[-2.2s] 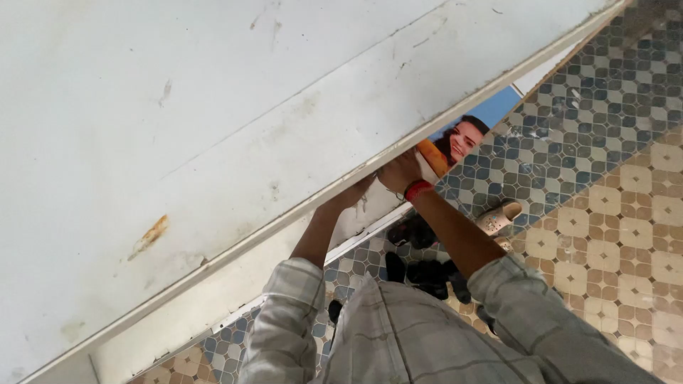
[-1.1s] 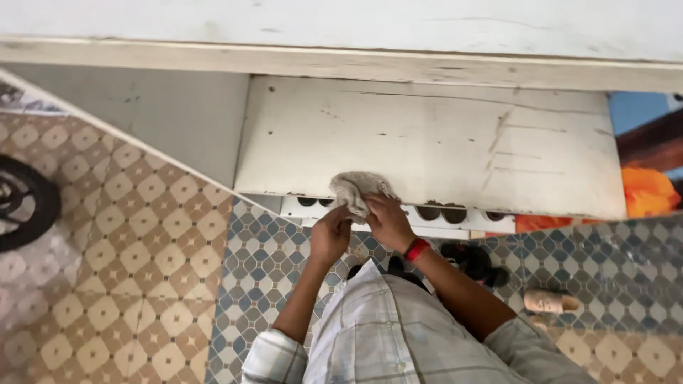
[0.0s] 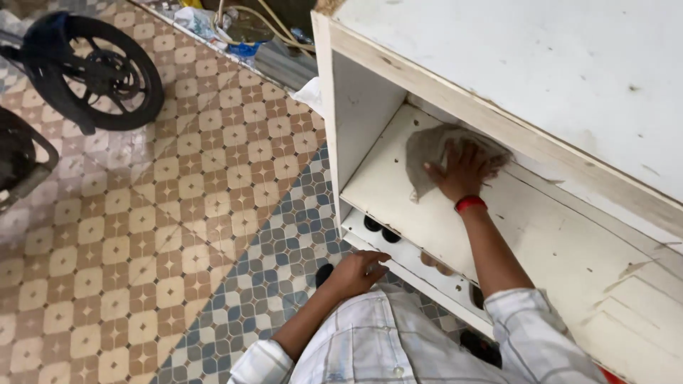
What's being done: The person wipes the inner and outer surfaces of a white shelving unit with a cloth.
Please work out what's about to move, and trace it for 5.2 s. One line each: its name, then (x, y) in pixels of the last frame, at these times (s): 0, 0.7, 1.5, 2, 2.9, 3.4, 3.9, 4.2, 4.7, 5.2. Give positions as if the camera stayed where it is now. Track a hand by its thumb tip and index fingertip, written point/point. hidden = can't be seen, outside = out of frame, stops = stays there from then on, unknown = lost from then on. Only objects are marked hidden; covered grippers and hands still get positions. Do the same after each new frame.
beige frayed cloth: (452, 158) (421, 251) (396, 372) (259, 309) (196, 214) (218, 173) (233, 176) (224, 151) (168, 52) outside
left hand: (386, 271)/(389, 258) (380, 306)/(386, 293) outside/(372, 373) (251, 285)/(245, 295) (164, 188)/(165, 199) outside outside outside (204, 59)/(229, 54) outside
right hand: (429, 167)/(451, 142) (401, 268)/(412, 255) (393, 383)/(391, 370) (245, 324)/(263, 300) (202, 203)/(216, 199) (218, 163)/(228, 171) (238, 172)/(248, 180) (220, 143)/(230, 152) (155, 10)/(189, 25) outside

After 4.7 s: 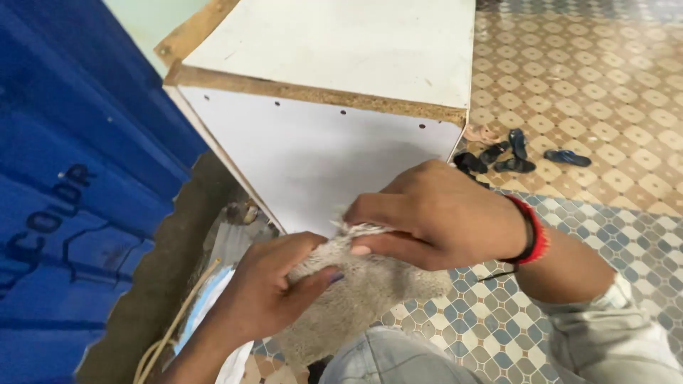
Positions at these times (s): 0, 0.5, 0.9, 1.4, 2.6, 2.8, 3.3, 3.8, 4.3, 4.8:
beige frayed cloth: (357, 286) (390, 36) (383, 34) (384, 23) outside outside outside outside (426, 5) (429, 10)
left hand: (332, 274)/(329, 245) outside (362, 23)/outside (363, 12)/outside outside outside (390, 9)/outside outside (393, 5)/outside (398, 12)/outside
right hand: (363, 258)/(364, 233) outside (394, 26)/outside (392, 24)/(406, 8) outside outside (437, 44)/outside (439, 18)/outside (454, 13)/outside (456, 21)/outside

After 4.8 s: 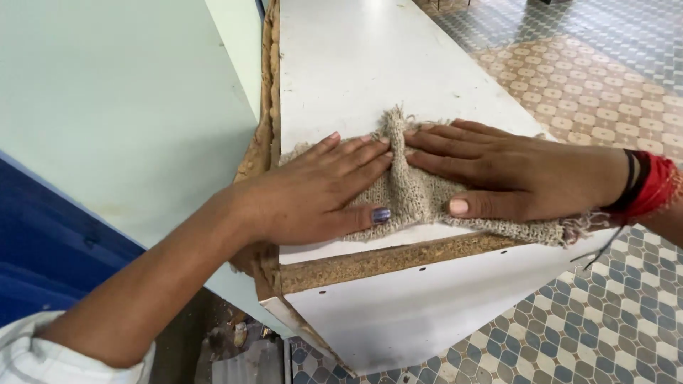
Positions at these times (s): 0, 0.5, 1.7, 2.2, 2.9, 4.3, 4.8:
beige frayed cloth: (411, 181) (397, 116) (388, 229) (422, 195) (434, 221) (261, 42) (287, 33)
left hand: (380, 205)/(383, 146) (370, 138)/(372, 93) (378, 285)/(348, 215) (429, 248)/(391, 189) (458, 266)/(397, 219) (297, 52)/(241, 46) (325, 53)/(276, 39)
right hand: (457, 199)/(414, 144) (433, 138)/(409, 91) (440, 252)/(382, 189) (461, 203)/(402, 156) (477, 216)/(416, 185) (279, 38)/(240, 32) (318, 40)/(273, 32)

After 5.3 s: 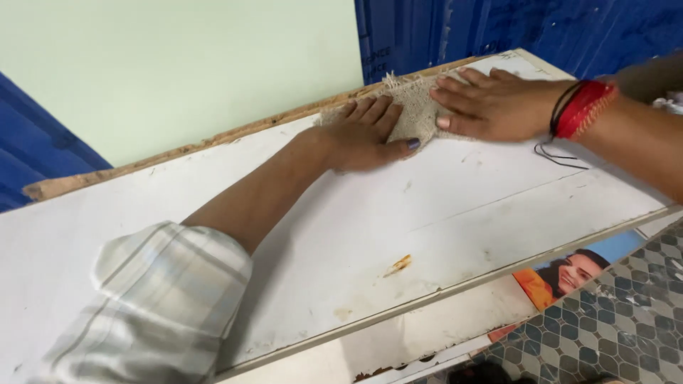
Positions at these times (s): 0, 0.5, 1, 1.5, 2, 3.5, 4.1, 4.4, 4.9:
beige frayed cloth: (418, 109) (468, 97) (496, 152) (523, 190) (427, 229) outside outside (189, 383) (286, 353)
left hand: (416, 148)/(399, 104) (473, 139)/(459, 91) (473, 203)/(476, 144) (498, 249)/(515, 178) (374, 278)/(397, 231) outside outside outside (270, 381)/(272, 349)
right hand: (442, 133)/(432, 89) (498, 115)/(484, 71) (544, 182)/(519, 123) (547, 224)/(542, 170) (463, 272)/(469, 216) outside (158, 377)/(101, 372) (235, 372)/(192, 381) (311, 358)/(299, 336)

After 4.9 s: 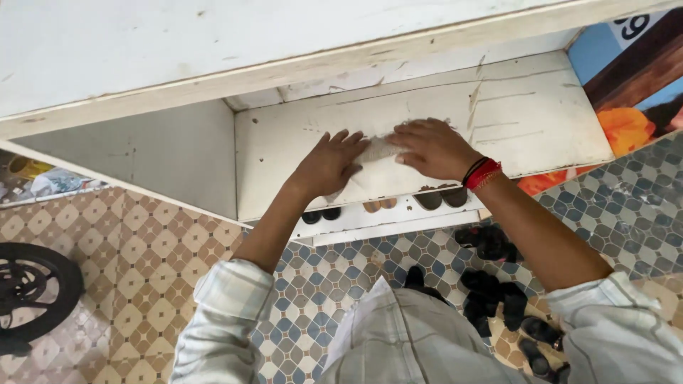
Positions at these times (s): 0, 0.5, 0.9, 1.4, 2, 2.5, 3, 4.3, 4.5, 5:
beige frayed cloth: (378, 149) (381, 166) (454, 170) (447, 152) hidden hidden hidden (451, 185) (402, 192) (320, 221)
left hand: (356, 168)/(363, 143) (376, 181)/(366, 157) (447, 165)/(441, 153) (440, 132)/(437, 106) (277, 131)/(267, 120) (273, 162)/(274, 154) (385, 127)/(381, 119) (441, 207)/(439, 180) (393, 214)/(388, 185) (321, 253)/(304, 224)
right hand: (402, 160)/(393, 139) (382, 186)/(382, 161) (455, 165)/(464, 150) (448, 148)/(461, 131) (318, 153)/(326, 143) (323, 176)/(329, 164) (450, 155)/(456, 146) (451, 199)/(459, 176) (403, 206)/(408, 181) (321, 243)/(317, 216)

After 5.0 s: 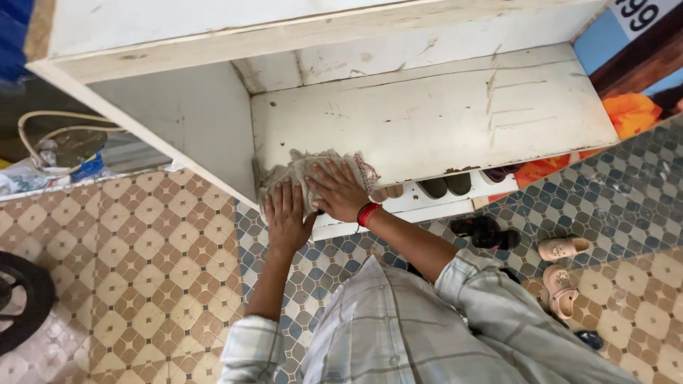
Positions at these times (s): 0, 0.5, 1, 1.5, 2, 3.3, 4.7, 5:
beige frayed cloth: (312, 181) (410, 162) (522, 122) (491, 110) (387, 85) (367, 118) (585, 130) (550, 132)
left hand: (315, 211)/(297, 184) (420, 204)/(405, 166) (501, 144)/(513, 119) (480, 107)/(475, 96) (386, 87)/(372, 68) (378, 145)/(363, 122) (556, 113)/(552, 90) (532, 151)/(540, 126)
right hand: (315, 202)/(308, 177) (416, 179)/(412, 158) (516, 136)/(534, 116) (488, 100)/(494, 87) (391, 80)/(394, 68) (374, 131)/(369, 110) (552, 116)/(563, 108) (545, 137)/(561, 121)

